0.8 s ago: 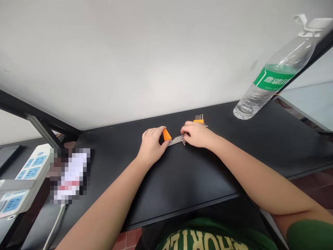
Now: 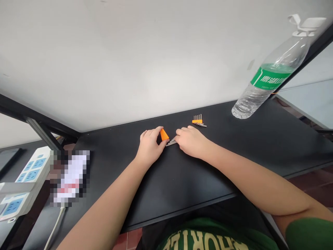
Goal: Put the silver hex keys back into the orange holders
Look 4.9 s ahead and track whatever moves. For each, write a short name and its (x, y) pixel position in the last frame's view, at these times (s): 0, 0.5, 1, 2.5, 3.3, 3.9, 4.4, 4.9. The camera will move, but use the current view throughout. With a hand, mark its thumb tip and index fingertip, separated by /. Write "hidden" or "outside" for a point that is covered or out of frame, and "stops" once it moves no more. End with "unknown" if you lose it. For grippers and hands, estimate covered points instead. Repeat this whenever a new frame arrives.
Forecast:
silver hex key: hidden hidden hidden (176, 133) (171, 139) hidden hidden hidden
right hand: (182, 141)/(181, 144) (185, 142)/(182, 143) (183, 132)/(181, 137) (185, 133)/(183, 136) (178, 139)/(173, 139) (183, 137)/(183, 139) (183, 128)/(180, 132) (177, 139)/(171, 144)

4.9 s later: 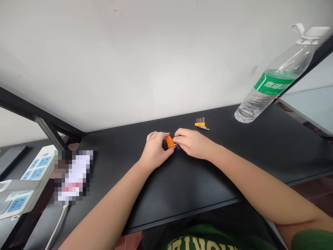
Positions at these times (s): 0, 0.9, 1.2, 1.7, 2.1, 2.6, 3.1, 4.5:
silver hex key: hidden (186, 141) (188, 141) (178, 141) (177, 140) (176, 144) hidden hidden
right hand: (180, 142)/(174, 147) (193, 144)/(194, 145) (193, 145)/(194, 146) (186, 140)/(182, 144) (186, 140)/(180, 145) (174, 142)/(176, 145) (185, 136)/(183, 138) (191, 143)/(190, 145)

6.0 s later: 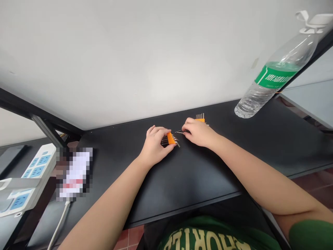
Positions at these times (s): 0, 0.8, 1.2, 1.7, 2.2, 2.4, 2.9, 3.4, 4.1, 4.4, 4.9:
thin silver hex key: (180, 133) (175, 134) (175, 134) (175, 138) hidden hidden hidden hidden hidden hidden hidden
left hand: (174, 143)/(171, 133) (173, 145)/(171, 134) (174, 146)/(172, 135) (175, 147)/(174, 136) (175, 144)/(173, 133) (173, 143)/(173, 132) (170, 140)/(172, 131) (171, 141)/(171, 131) (174, 144)/(174, 134) stops
right hand: (184, 132)/(184, 134) (183, 133)/(182, 138) (184, 134)/(182, 141) (179, 136)/(176, 143) (182, 131)/(182, 132) (185, 133)/(186, 135) (188, 137)/(187, 138) (184, 130)/(183, 134) (184, 133)/(182, 140) (178, 135)/(177, 140) (173, 134)/(176, 141)

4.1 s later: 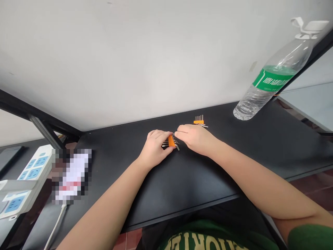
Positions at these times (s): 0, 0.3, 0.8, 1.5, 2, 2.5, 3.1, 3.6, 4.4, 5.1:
orange hex key holder: (171, 141) (173, 143) (172, 142) (164, 136) (163, 134) (164, 137) hidden hidden hidden hidden
orange hex key holder: (199, 122) (199, 122) (199, 122) (196, 122) (175, 135) (173, 135) (172, 140) (170, 138) stops
left hand: (173, 145)/(173, 135) (176, 147)/(176, 137) (175, 146)/(175, 136) (167, 140)/(166, 130) (165, 139)/(167, 130) (166, 141)/(170, 134) (172, 141)/(173, 142) (176, 143)/(169, 129) (171, 142)/(169, 138) (171, 143)/(169, 137)
right hand: (183, 134)/(181, 142) (177, 137)/(177, 141) (172, 135)/(176, 142) (196, 126)/(199, 124) (181, 141)/(184, 136) (176, 139)/(176, 139) (173, 132)/(176, 137) (172, 132)/(180, 137) (173, 128)/(177, 135) (173, 133)/(177, 138)

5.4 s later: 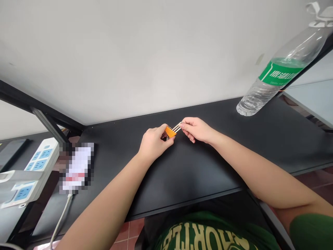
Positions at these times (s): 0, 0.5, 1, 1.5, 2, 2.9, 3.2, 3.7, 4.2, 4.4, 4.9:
orange hex key holder: (170, 132) (167, 131) (169, 132) (170, 132) (177, 138) (170, 133) stops
bunch of large silver hex keys: (177, 128) (183, 129) (186, 130) (180, 138) (181, 138) (183, 139) (183, 139) (183, 139) (183, 139) (183, 139) (179, 142)
left hand: (172, 138)/(169, 136) (170, 136)/(166, 135) (172, 137)/(170, 131) (172, 137)/(170, 127) (178, 142)/(180, 130) (172, 139)/(170, 135) stops
right hand: (177, 125)/(185, 132) (186, 121)/(195, 128) (191, 124)/(195, 124) (188, 136)/(186, 136) (176, 134)/(181, 140) (187, 123)/(193, 129) (188, 126)/(194, 133) (190, 133)/(188, 132) (195, 128)/(192, 131) (191, 134)/(190, 135) (189, 140)/(190, 143)

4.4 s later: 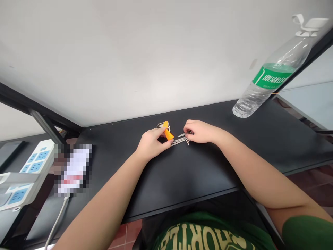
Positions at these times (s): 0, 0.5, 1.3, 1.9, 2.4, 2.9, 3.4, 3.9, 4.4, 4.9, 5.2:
large silver hex key: hidden hidden (176, 133) (179, 142) (174, 139) (172, 139) (172, 139) (173, 140) (174, 145) (173, 144) (173, 142)
left hand: (171, 140)/(170, 136) (170, 140)/(168, 136) (167, 140)/(166, 134) (172, 141)/(169, 136) (169, 139)/(169, 129) (166, 138)/(168, 126) (166, 139)/(168, 127) (166, 139)/(168, 129) (170, 140)/(170, 138) (170, 141)/(169, 133) (167, 140)/(168, 131)
right hand: (188, 136)/(188, 136) (186, 141)/(187, 145) (186, 131)/(185, 136) (173, 140)/(175, 139) (176, 138)/(180, 141) (186, 143)/(187, 145) (186, 141)/(186, 143) (184, 134)/(184, 139) (168, 140)/(175, 139) (170, 138)/(175, 140) (184, 137)/(184, 140)

